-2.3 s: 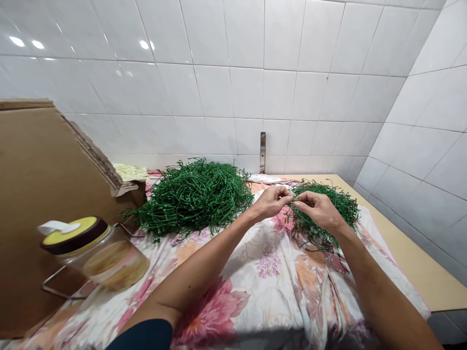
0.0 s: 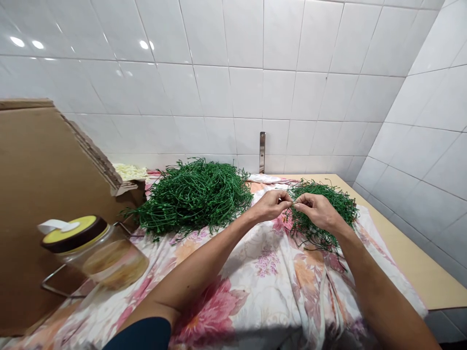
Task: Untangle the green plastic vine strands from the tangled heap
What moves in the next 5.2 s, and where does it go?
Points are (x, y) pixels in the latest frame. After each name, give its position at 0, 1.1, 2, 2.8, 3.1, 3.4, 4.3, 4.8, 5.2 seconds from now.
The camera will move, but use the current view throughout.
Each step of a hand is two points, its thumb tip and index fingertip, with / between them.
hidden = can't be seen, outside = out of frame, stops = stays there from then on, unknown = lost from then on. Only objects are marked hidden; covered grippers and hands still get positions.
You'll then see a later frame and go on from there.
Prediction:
left hand: (292, 204)/(290, 207) (290, 194)/(286, 198) (292, 189)/(286, 197) (293, 191)/(287, 195) (289, 190)/(287, 194) (288, 191)/(288, 194) (292, 192)/(288, 195) (286, 191)/(285, 194) (286, 194)/(286, 198)
right hand: (295, 205)/(298, 210) (310, 192)/(306, 191) (289, 202)/(290, 203) (289, 200)/(287, 200) (289, 201)/(286, 197) (289, 201)/(287, 200) (287, 201)/(285, 202) (287, 202)/(287, 208) (285, 204)/(288, 214)

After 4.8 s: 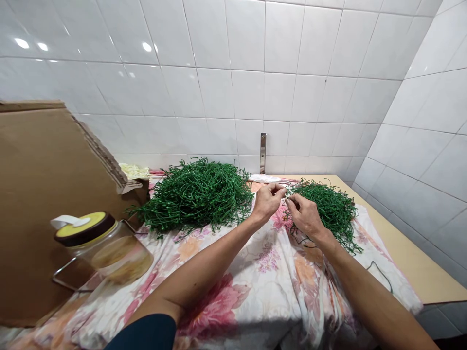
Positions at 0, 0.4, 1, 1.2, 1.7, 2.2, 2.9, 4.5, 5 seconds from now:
single green plastic vine strand: (285, 198) (285, 200) (264, 199) (265, 198) (268, 193) (275, 198) (281, 210) (374, 205) (374, 202)
left hand: (286, 190)/(286, 192) (287, 193)/(286, 197) (269, 190)/(269, 193) (272, 185)/(271, 189) (279, 178)/(277, 181) (281, 174)/(277, 177) (289, 178)/(283, 181) (299, 215)/(299, 220) (291, 207)/(290, 211)
right hand: (287, 200)/(287, 206) (286, 202)/(288, 212) (282, 205)/(284, 215) (288, 201)/(286, 203) (303, 196)/(303, 200) (310, 191)/(308, 191) (274, 216)/(272, 218) (377, 211)/(376, 204) (374, 211)/(376, 210)

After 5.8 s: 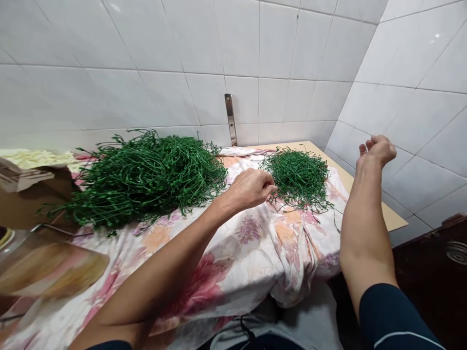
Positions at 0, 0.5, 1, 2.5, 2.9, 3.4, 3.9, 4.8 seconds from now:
small tangled bunch of green plastic vines: hidden hidden (212, 193) (250, 177) (246, 178) (246, 184) (243, 185) (241, 190)
left hand: (274, 188)/(271, 194) (260, 178)/(261, 182) (206, 181)/(205, 175) (209, 189)/(213, 179) (219, 180)/(224, 172) (236, 185)/(235, 191) (238, 190)/(228, 191) (237, 194)/(233, 197)
right hand: (372, 140)/(374, 137) (310, 108)/(313, 105) (226, 193)/(224, 191) (255, 153)/(255, 156) (248, 160)/(247, 164) (242, 169)/(242, 167) (249, 162)/(254, 158) (253, 155)/(253, 150)

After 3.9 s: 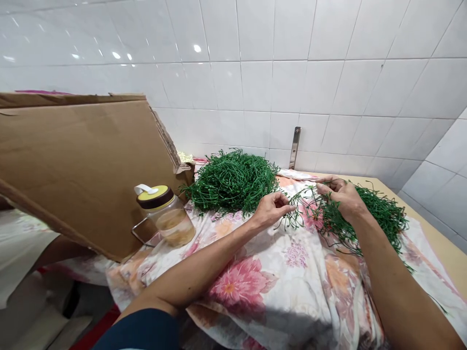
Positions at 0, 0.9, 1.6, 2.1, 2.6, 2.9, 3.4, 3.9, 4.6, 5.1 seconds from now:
small tangled bunch of green plastic vines: (303, 206) (303, 210) (305, 216) (301, 213) (291, 211) (296, 213) (296, 209) (294, 206) (292, 202) (289, 201)
left hand: (297, 209)/(287, 207) (300, 212)/(292, 214) (304, 221)/(295, 220) (300, 212)/(290, 211) (294, 204)/(286, 208) (299, 209)/(294, 215) (294, 203)/(290, 202) (290, 196)/(282, 200) (288, 198)/(280, 193) (288, 193)/(278, 192)
right hand: (315, 186)/(317, 184) (322, 181)/(320, 177) (316, 180)/(317, 179) (313, 182)/(312, 184) (322, 177)/(323, 179) (317, 179)/(316, 179) (311, 185)/(309, 185) (295, 209)/(298, 211) (307, 191)/(305, 194) (293, 206)/(294, 208)

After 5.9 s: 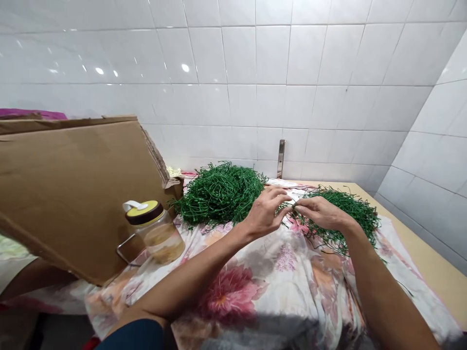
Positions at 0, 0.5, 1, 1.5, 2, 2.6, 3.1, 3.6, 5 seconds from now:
small tangled bunch of green plastic vines: (290, 211) (293, 216) (287, 216) (290, 222) (289, 219) (290, 217) (289, 219) (292, 222) (291, 225)
left hand: (292, 210)/(293, 201) (309, 196)/(306, 197) (307, 193)/(304, 197) (315, 202)/(307, 203) (313, 195)/(306, 195) (313, 186)/(304, 193) (312, 187)/(305, 196) (315, 198)/(314, 201) (318, 206)/(313, 210)
right hand: (297, 208)/(306, 219) (310, 193)/(305, 193) (321, 186)/(318, 188) (326, 187)/(324, 193) (315, 197)/(316, 194) (334, 189)/(332, 191) (334, 191)/(327, 192) (329, 193)/(326, 191) (324, 195)/(325, 197)

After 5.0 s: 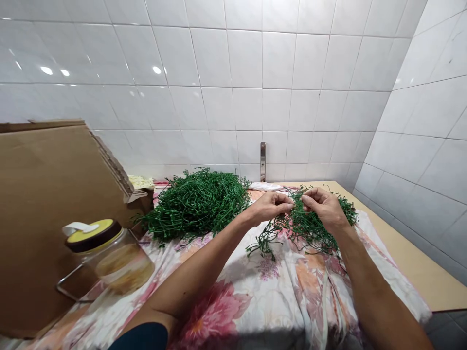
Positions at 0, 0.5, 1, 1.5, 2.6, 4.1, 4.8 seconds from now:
left hand: (297, 208)/(293, 213) (297, 200)/(290, 203) (298, 204)/(292, 205) (294, 200)/(289, 206) (293, 209)/(292, 214) (291, 206)/(293, 205) (293, 211)/(292, 212)
right hand: (303, 197)/(305, 198) (298, 200)/(297, 191) (300, 200)/(298, 192) (298, 203)/(299, 191) (295, 207)/(298, 206) (298, 204)/(298, 210) (294, 212)/(299, 218)

